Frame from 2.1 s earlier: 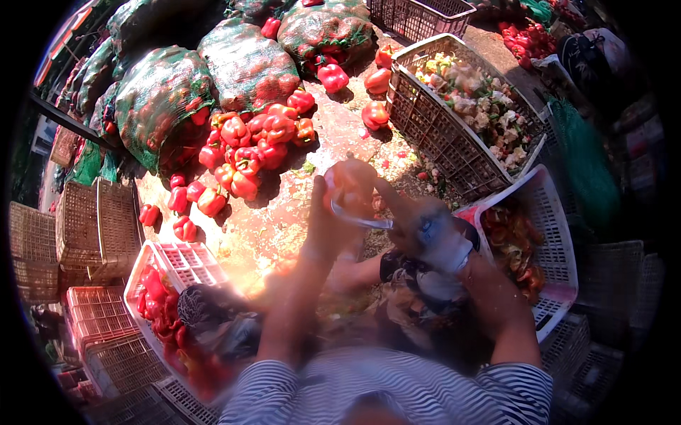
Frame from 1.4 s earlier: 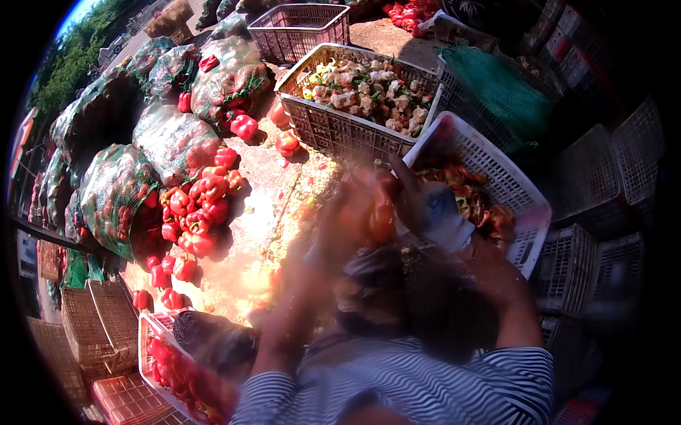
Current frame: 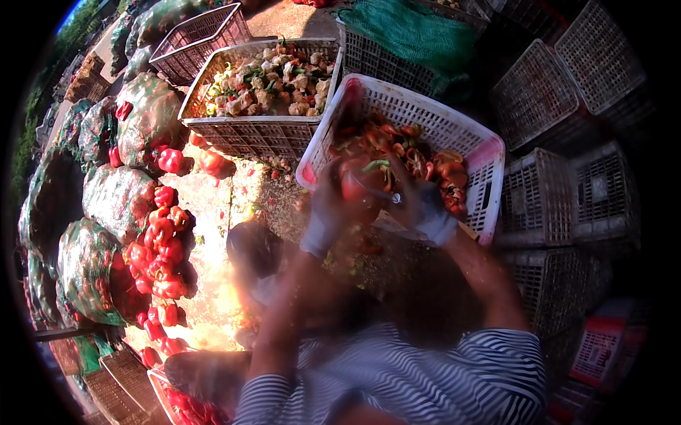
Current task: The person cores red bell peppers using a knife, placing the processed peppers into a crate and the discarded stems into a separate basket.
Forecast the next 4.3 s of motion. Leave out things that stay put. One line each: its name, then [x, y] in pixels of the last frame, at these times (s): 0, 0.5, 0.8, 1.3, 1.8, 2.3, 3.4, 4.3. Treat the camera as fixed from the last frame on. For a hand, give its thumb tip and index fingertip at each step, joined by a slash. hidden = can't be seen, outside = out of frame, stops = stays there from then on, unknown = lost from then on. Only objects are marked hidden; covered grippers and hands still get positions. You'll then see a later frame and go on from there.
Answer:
curved knife: [375, 191] [366, 193] [370, 193] [401, 170] [383, 190] [364, 210] [393, 145] hidden
red-orange bell pepper: [362, 181] [354, 180] [353, 178] [355, 194] [363, 195] [352, 191] [343, 175] [280, 178]
left hand: [376, 198]/[344, 157] [367, 193]/[338, 159] [359, 194]/[326, 155] [370, 211]/[352, 153] [364, 224]/[334, 165] [357, 216]/[329, 173] [348, 185]/[330, 164] [253, 187]/[282, 163]
right hand: [387, 200]/[395, 148] [380, 200]/[383, 151] [363, 195]/[383, 145] [389, 209]/[376, 189] [389, 185]/[369, 181] [379, 209]/[385, 167] [401, 168]/[410, 144] [368, 262]/[370, 252]

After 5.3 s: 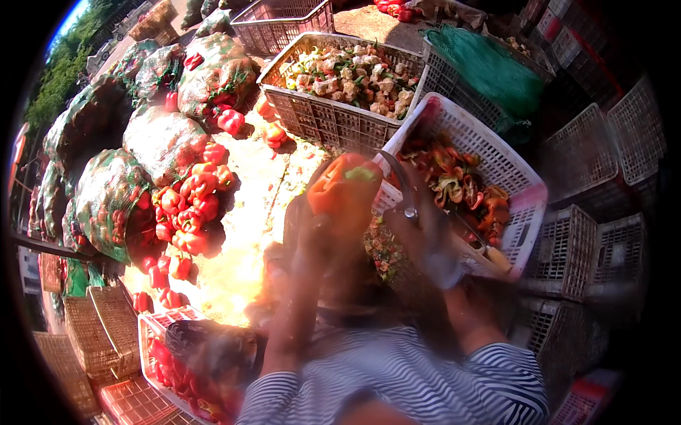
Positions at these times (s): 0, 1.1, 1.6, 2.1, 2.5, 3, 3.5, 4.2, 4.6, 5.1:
curved knife: [402, 181] [376, 166] [384, 168] [397, 162] [358, 188] [390, 173] [251, 200] hidden hidden hidden
red-orange bell pepper: [345, 189] [353, 217] [354, 224] [356, 222] [343, 231] [351, 236] [229, 271] [266, 281] [267, 288] [281, 278]
left hand: [358, 205]/[357, 162] [329, 204]/[364, 190] [354, 228]/[349, 196] [342, 215]/[341, 189] [341, 224]/[336, 206] [338, 222]/[341, 207] [197, 262]/[207, 252] [248, 263]/[250, 258] [269, 271]/[266, 257] [271, 260]/[268, 252]
right hand: [388, 217]/[404, 172] [358, 223]/[368, 160] [361, 236]/[365, 187] [374, 211]/[369, 186] [345, 245]/[348, 197] [373, 217]/[366, 193] [237, 257]/[238, 228] [257, 279]/[236, 249] [274, 285]/[252, 258] [270, 273]/[262, 244]

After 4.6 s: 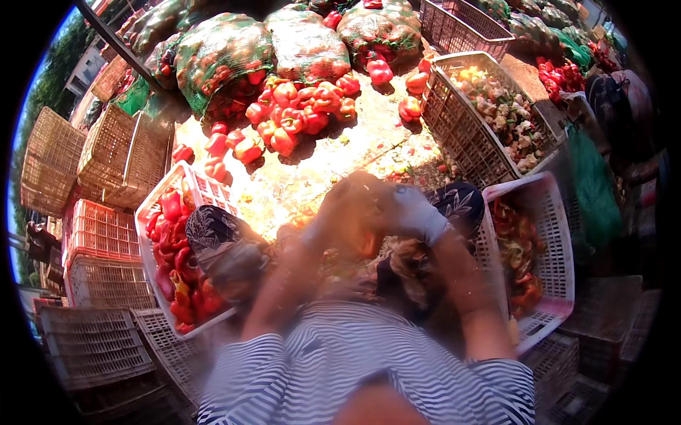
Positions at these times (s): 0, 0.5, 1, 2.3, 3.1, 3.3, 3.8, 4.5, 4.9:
curved knife: hidden hidden [458, 94] [357, 137] [340, 154] [342, 156] [379, 216] [495, 238] [528, 245]
red-orange bell pepper: [359, 218] [368, 220] [286, 202] [196, 247] [196, 247] [196, 247] [196, 247] hidden hidden
red bell pepper with a yellow-green patch: [210, 300] [210, 300] [210, 300] [210, 300] [208, 280] [193, 275] [385, 187] [503, 236] [501, 220]
left hand: [373, 205]/[378, 193] [369, 199]/[369, 191] [260, 164]/[269, 163] [193, 275]/[188, 270] [220, 276]/[196, 275] [206, 273]/[186, 268] [368, 215]/[366, 169] [486, 243]/[488, 215] [476, 227]/[482, 200]
right hand: [367, 220]/[363, 185] [365, 209]/[377, 181] [417, 138]/[436, 104] [359, 161]/[359, 151] [344, 179]/[341, 163] [347, 179]/[344, 162] [394, 224]/[395, 178] [495, 260]/[517, 232] [511, 264]/[540, 245]

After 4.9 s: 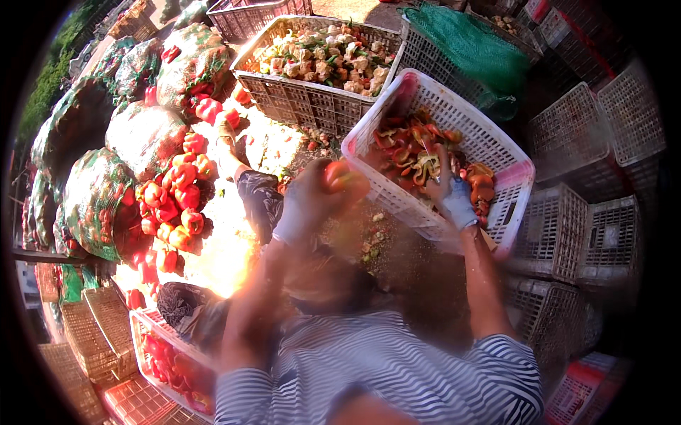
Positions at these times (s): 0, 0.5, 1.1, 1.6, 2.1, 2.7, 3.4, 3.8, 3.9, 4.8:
curved knife: [428, 152] [299, 198] [196, 232] [207, 228] [217, 224] [213, 215] [379, 161] [445, 144] [424, 151] [393, 198]
red bell pepper with a yellow-green patch: [345, 181] [149, 329] [245, 397] [235, 392] stops
orange-red bell pepper: [180, 242] [180, 242] [180, 242] [182, 242] [170, 244] [198, 202] [367, 174] [387, 164] [379, 162] [335, 169]
left hand: [344, 194]/[333, 164] [153, 332]/[132, 325] [218, 384]/[199, 381] [188, 239]/[177, 252] [168, 253]/[172, 239] [207, 222]/[191, 184] [368, 185]/[370, 151] [397, 174]/[387, 143] [391, 175]/[372, 142] [333, 173]/[334, 154]
right hand: [426, 182]/[441, 143] [318, 215]/[298, 181] [218, 243]/[196, 224] [233, 252]/[216, 237] [227, 244]/[222, 227] [241, 210]/[206, 181] [399, 166]/[394, 127] [442, 175]/[456, 146] [422, 185]/[440, 149] [372, 225]/[390, 193]

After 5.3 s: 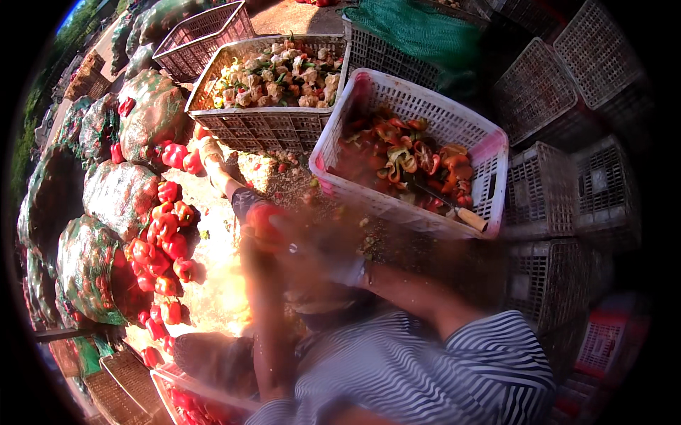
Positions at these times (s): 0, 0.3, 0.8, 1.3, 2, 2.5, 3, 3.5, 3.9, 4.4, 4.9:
curved knife: [285, 240] [231, 248] [164, 257] [176, 265] [193, 276] [210, 260] [215, 286] [222, 312] [226, 297] [183, 228] [162, 268]
orange-red bell pepper: [266, 225] [224, 237] [187, 281] [190, 303] [220, 298] [239, 295] [232, 291] [250, 293] [244, 286] [202, 326] outside
left hand: [252, 232]/[262, 219] [217, 247]/[220, 232] [199, 287]/[189, 273] [192, 309]/[187, 293] [222, 304]/[214, 287] [224, 317]/[230, 293] [221, 313]/[231, 290] [240, 305]/[247, 294] [225, 305]/[231, 291] [191, 354]/[189, 336] outside
right hand: [282, 254]/[276, 215] [245, 256]/[229, 217] [190, 280]/[177, 255] [201, 299]/[187, 279] [223, 294]/[203, 270] [234, 277]/[221, 265] [252, 312]/[226, 303] [264, 328]/[244, 314] [247, 321]/[241, 302] [199, 260]/[198, 252] [243, 41]/[243, 22]

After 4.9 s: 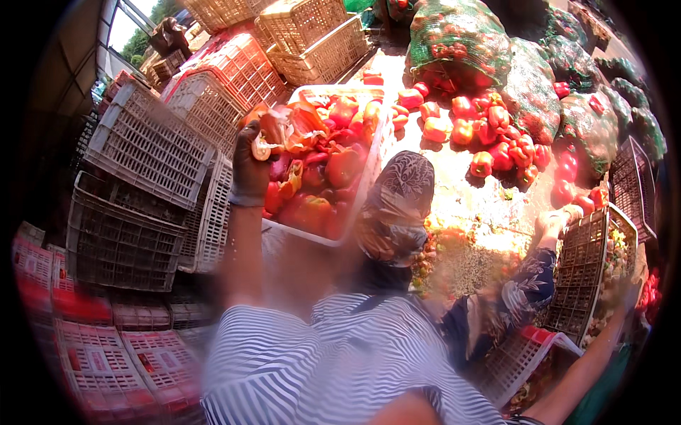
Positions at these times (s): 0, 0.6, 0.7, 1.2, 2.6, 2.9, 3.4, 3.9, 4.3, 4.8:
curved knife: [562, 215] [524, 166] [533, 171] [502, 156] [472, 210] [532, 203] [519, 199] [515, 199] [511, 215] [503, 240]
orange-red bell pepper: [289, 130] [499, 205] [504, 204] [428, 147] [333, 171] [345, 157] hidden hidden hidden hidden
red bell pepper: [481, 165] [481, 165] [481, 165] [481, 165] [481, 165] [481, 165] [478, 164] [500, 174] [521, 189] [515, 206]
left hand: [254, 125]/[265, 113] [489, 239]/[529, 202] [490, 238]/[534, 209] [396, 160]/[386, 123] [319, 173]/[315, 151] [346, 134]/[343, 114] [480, 167]/[466, 153] [496, 180]/[490, 161] [513, 198]/[512, 168] [505, 206]/[513, 203]
right hand: [637, 266]/[647, 264] [511, 202]/[506, 184] [516, 197]/[508, 184] [487, 181]/[487, 167] [464, 223]/[463, 221] [520, 207]/[515, 208] [510, 207]/[505, 206] [505, 209]/[514, 206] [510, 219]/[528, 204] [491, 263]/[508, 249]

